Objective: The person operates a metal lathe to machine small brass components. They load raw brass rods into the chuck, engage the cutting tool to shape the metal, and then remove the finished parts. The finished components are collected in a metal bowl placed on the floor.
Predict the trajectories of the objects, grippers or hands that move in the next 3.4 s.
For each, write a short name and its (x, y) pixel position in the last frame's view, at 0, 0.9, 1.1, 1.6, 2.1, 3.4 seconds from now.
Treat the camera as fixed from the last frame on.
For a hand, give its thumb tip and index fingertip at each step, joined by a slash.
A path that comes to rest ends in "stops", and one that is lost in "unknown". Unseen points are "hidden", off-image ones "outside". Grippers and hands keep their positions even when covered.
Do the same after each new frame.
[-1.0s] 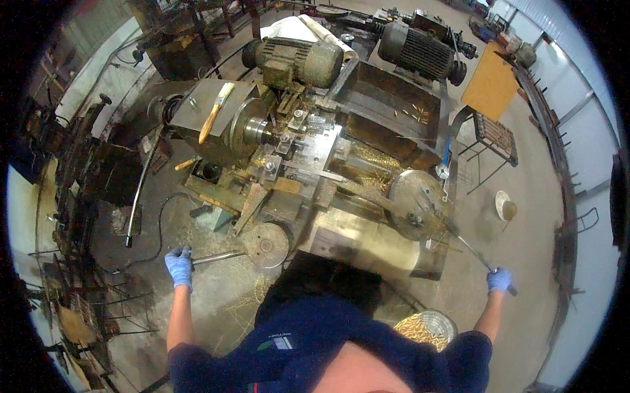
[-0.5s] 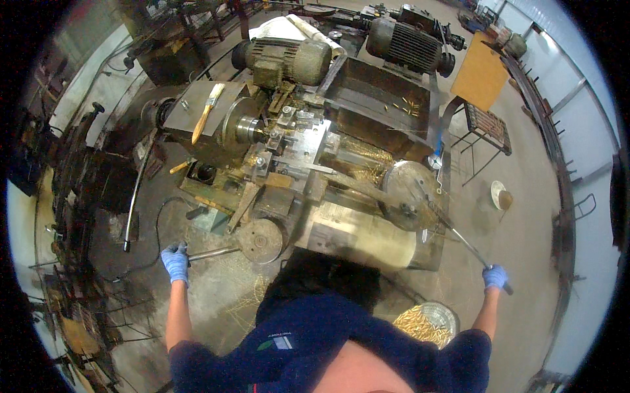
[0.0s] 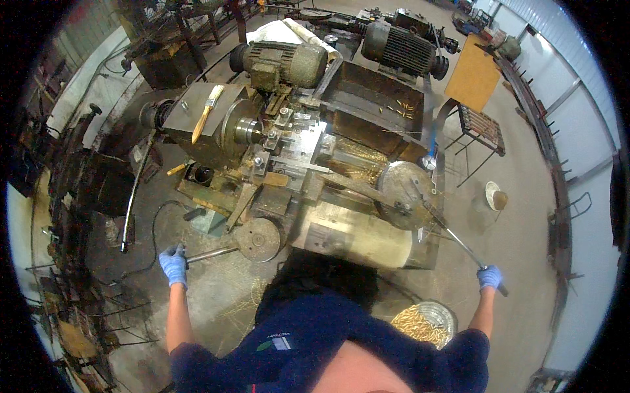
left hand: (180, 244)/(182, 249) (198, 230)/(194, 231) (209, 231)/(205, 230) stops
right hand: (482, 270)/(486, 273) (483, 274)/(487, 277) (482, 273)/(485, 276) (480, 279)/(485, 282) (478, 283)/(483, 285) (473, 294)/(477, 295)

